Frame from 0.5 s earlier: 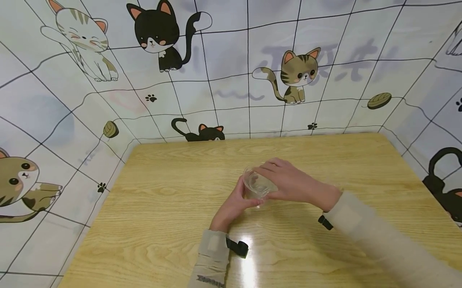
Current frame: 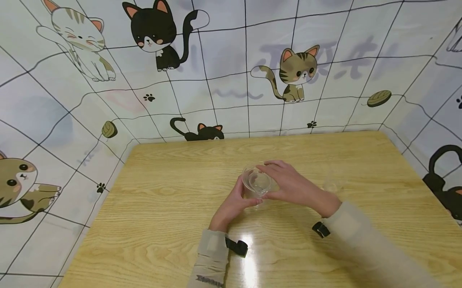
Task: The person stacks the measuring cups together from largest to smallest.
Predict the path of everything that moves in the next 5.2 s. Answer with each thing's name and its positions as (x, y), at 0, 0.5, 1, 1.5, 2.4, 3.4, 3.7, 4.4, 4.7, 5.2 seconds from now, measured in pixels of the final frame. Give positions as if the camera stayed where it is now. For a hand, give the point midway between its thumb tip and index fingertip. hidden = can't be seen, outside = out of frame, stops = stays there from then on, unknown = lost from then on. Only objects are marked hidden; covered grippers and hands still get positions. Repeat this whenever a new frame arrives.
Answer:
right hand: (263, 182) (262, 183) (263, 184) (264, 184) (263, 184) (302, 171) (310, 170) (325, 168) (329, 167) (335, 169)

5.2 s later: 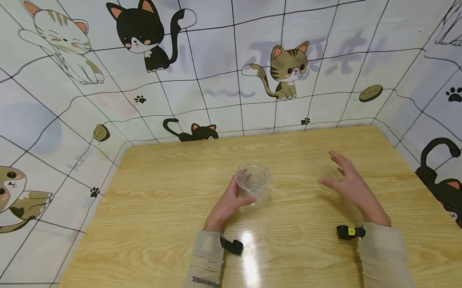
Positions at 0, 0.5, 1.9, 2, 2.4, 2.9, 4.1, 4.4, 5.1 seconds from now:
smallest clear measuring cup: (328, 178) (328, 178) (322, 178) (322, 178) (321, 179) (319, 180) (317, 181) (316, 181) (314, 183)
right hand: (328, 165) (335, 167) (335, 177) (335, 179) (334, 182) (332, 185) (324, 177) (322, 178) (321, 179)

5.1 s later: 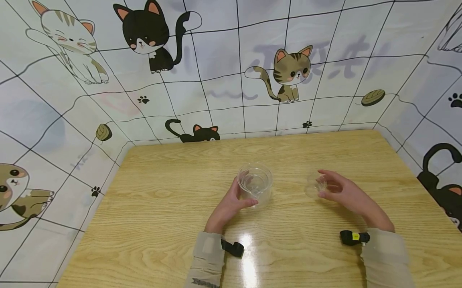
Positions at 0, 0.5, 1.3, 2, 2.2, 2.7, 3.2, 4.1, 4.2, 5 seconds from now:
smallest clear measuring cup: (315, 186) (313, 186) (312, 187) (311, 187) (311, 187) (310, 187) (310, 186) (309, 178) (308, 177) (301, 172)
right hand: (322, 182) (322, 183) (318, 183) (316, 182) (316, 182) (316, 182) (316, 181) (313, 175) (313, 174) (305, 171)

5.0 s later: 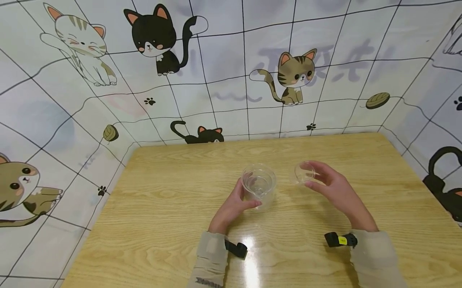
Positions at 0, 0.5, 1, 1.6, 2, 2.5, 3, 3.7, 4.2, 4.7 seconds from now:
smallest clear measuring cup: (305, 174) (297, 170) (291, 168) (287, 168) (281, 167) (272, 171) (269, 174) (265, 176) (263, 177) (261, 177)
right hand: (309, 172) (301, 169) (295, 167) (291, 167) (285, 167) (277, 171) (273, 173) (269, 174) (266, 175) (263, 176)

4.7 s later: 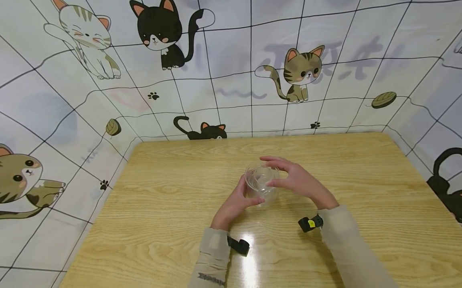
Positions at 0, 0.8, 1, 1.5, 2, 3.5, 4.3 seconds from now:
right hand: (267, 173) (267, 177) (267, 178) (268, 179) (268, 182) (268, 184) unknown

